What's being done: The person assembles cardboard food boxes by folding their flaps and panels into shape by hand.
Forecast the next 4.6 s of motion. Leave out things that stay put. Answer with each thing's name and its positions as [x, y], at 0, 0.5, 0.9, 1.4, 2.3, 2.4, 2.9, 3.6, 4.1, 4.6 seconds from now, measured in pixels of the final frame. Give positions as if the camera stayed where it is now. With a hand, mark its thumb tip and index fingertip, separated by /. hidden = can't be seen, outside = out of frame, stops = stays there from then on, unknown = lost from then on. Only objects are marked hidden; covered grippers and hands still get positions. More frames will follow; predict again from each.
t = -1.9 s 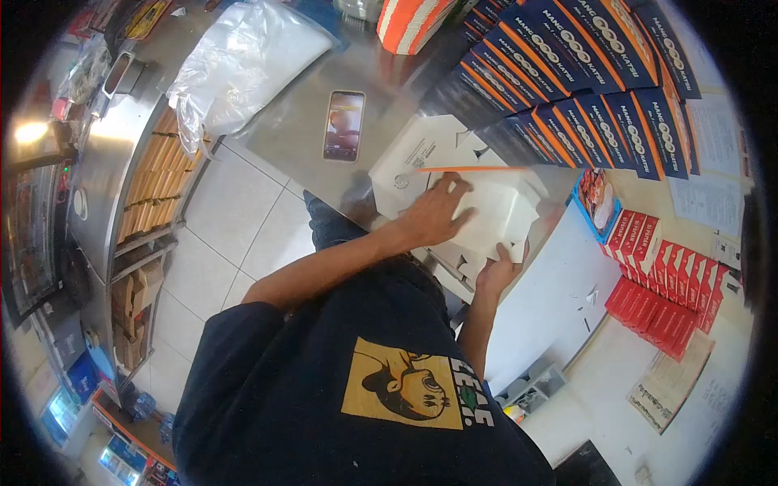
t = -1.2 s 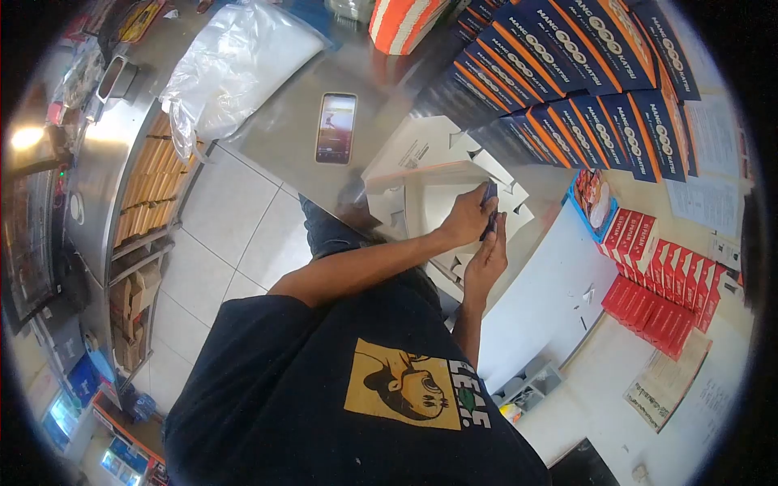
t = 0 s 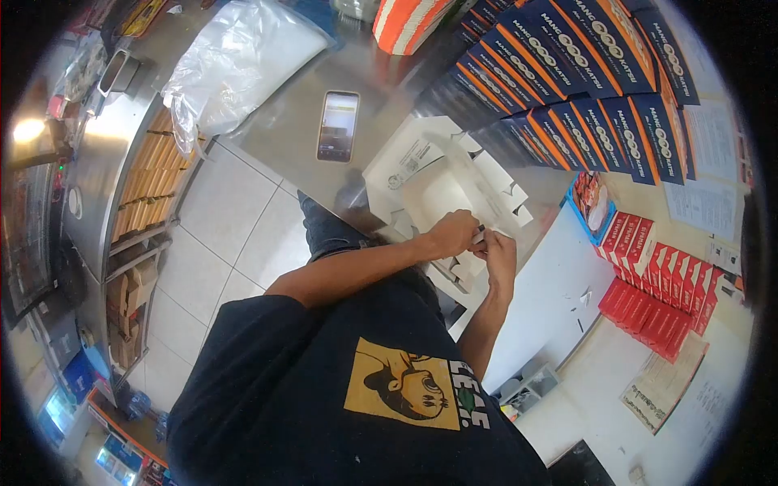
orange and navy cardboard food box: [456, 200] [459, 205] [463, 214] [448, 247] [462, 210] [461, 209] [467, 199] [480, 197] [436, 241] [430, 250]
left hand: [473, 234]/[468, 235] [467, 223]/[456, 222] [505, 191]/[487, 168] [472, 215]/[466, 204] [437, 209]/[431, 169] [432, 212]/[431, 173] [438, 186]/[426, 148] [447, 209]/[428, 148] [453, 265]/[476, 203] [448, 268]/[470, 216]
right hand: [485, 229]/[475, 235] [517, 208]/[530, 203] [490, 201]/[487, 198] [488, 233]/[510, 235] [481, 227]/[482, 219] [483, 226]/[481, 217] [490, 232]/[502, 214] [516, 237]/[517, 219] [467, 243]/[478, 215] [466, 244]/[472, 220]

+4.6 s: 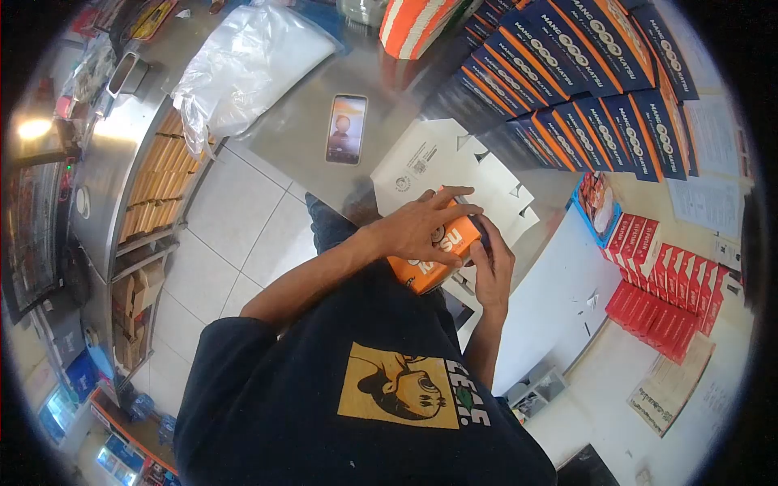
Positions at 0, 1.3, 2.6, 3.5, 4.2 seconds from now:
orange and navy cardboard food box: [438, 248] [669, 236] [702, 143] stops
orange and navy cardboard food box: [456, 198] [456, 198] [451, 197] [453, 189] [452, 180]
left hand: [456, 266]/[477, 214] [518, 227]/[521, 176] [445, 257]/[448, 243] [484, 224]/[468, 221] [433, 239]/[447, 208]
right hand: [474, 242]/[479, 219] [700, 281]/[699, 248] [464, 280]/[478, 256] [484, 248]/[490, 250] [474, 237]/[470, 245]

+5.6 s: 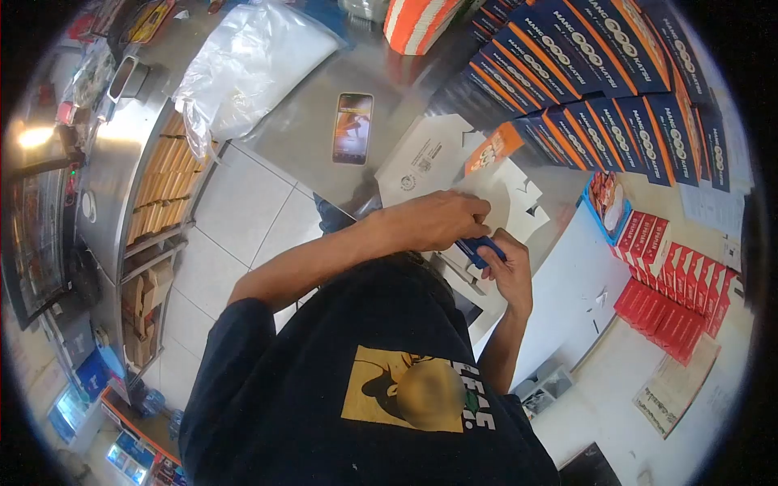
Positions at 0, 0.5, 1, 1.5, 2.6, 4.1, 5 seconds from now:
orange and navy cardboard food box: [477, 200] [482, 194] [485, 201] [458, 200] [483, 197] [464, 213] [470, 223]
left hand: [462, 230]/[487, 230] [463, 255]/[476, 221] [462, 227]/[467, 197] [511, 185]/[497, 175] [480, 246]/[490, 231] [490, 204]/[477, 203] [479, 205]/[484, 189]
right hand: [477, 248]/[481, 255] [484, 225]/[499, 211] [511, 238]/[523, 226] [514, 236]/[514, 220] [515, 211]/[505, 227] [496, 200]/[502, 179] [527, 224]/[531, 219]

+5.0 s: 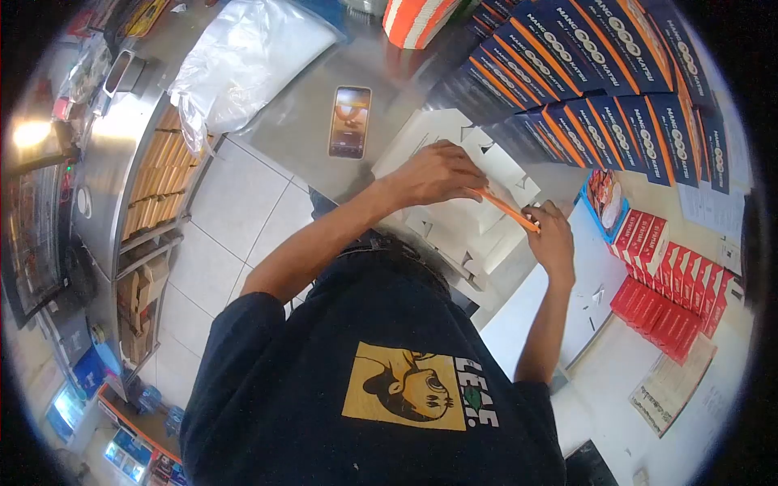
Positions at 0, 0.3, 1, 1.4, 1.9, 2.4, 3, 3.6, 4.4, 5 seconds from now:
orange and navy cardboard food box: [468, 219] [476, 202] [472, 194] [470, 192] [473, 187] [478, 185] [480, 187] [441, 237] [487, 221] [701, 189]
left hand: [478, 201]/[483, 185] [469, 188]/[455, 157] [447, 192]/[440, 162] [438, 186]/[429, 153] [448, 184]/[428, 135] [456, 203]/[431, 135] [454, 201]/[430, 138] [471, 254]/[487, 195] [484, 241]/[453, 168] [462, 247]/[472, 218]
right hand: [525, 220]/[530, 216] [506, 217]/[506, 210] [496, 213]/[495, 206] [496, 211]/[499, 206] [501, 224]/[510, 205] [515, 223]/[515, 203] [522, 223]/[521, 202] [486, 234]/[489, 206] [495, 226]/[513, 215] [707, 266]/[706, 236]

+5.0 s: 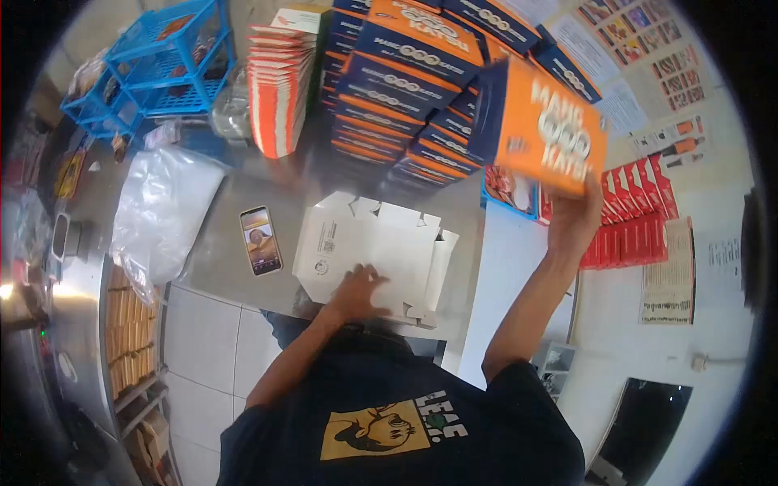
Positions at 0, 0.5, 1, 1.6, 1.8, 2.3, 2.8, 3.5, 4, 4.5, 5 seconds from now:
orange and navy cardboard food box: [545, 125] [453, 27] [465, 30] stops
left hand: [389, 300]/[386, 273] [391, 321]/[394, 296] [393, 316]/[393, 297] [400, 290]/[395, 286] [400, 278]/[390, 275] [408, 274]/[397, 272] [410, 281]/[400, 280] [380, 281]/[375, 278] [351, 270]/[350, 263] [364, 290]/[382, 271] [383, 300]/[395, 276]
right hand: [594, 177]/[580, 154] [476, 24]/[520, 33] [436, 220]/[448, 212] [419, 327]/[419, 302] [425, 315]/[421, 300] [425, 285]/[426, 286] [400, 282]/[402, 278] [400, 288]/[405, 292] [408, 280]/[423, 288] [394, 303]/[412, 308] [392, 295]/[404, 299]

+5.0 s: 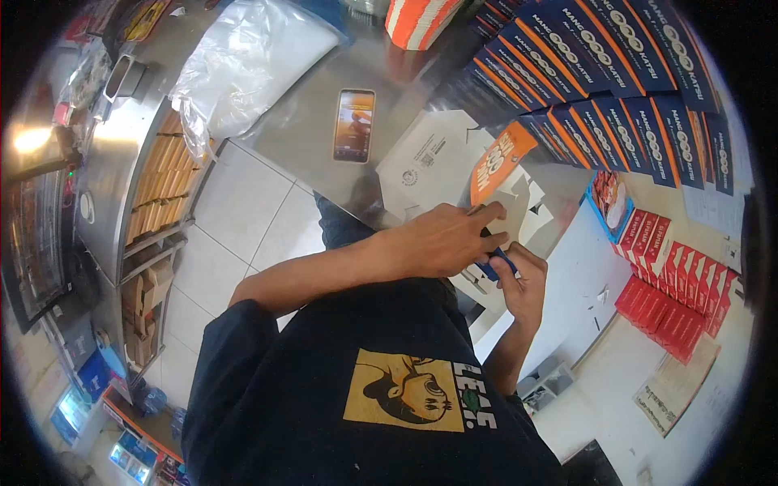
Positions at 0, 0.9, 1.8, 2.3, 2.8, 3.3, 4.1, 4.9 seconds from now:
orange and navy cardboard food box: [489, 207] [462, 200] [478, 196] [490, 186] [464, 200] [457, 204] [454, 224] [481, 207]
left hand: [481, 257]/[505, 238] [525, 206]/[511, 178] [523, 199]/[516, 192] [496, 241]/[507, 221] [489, 234]/[484, 224] [484, 218]/[472, 218] [494, 193]/[468, 174] [464, 190]/[461, 163]
right hand: [491, 256]/[498, 265] [511, 239]/[521, 218] [516, 228]/[518, 212] [527, 212]/[516, 223] [501, 225]/[492, 234] [485, 249]/[480, 257] [499, 199]/[511, 206] [520, 225]/[521, 212]

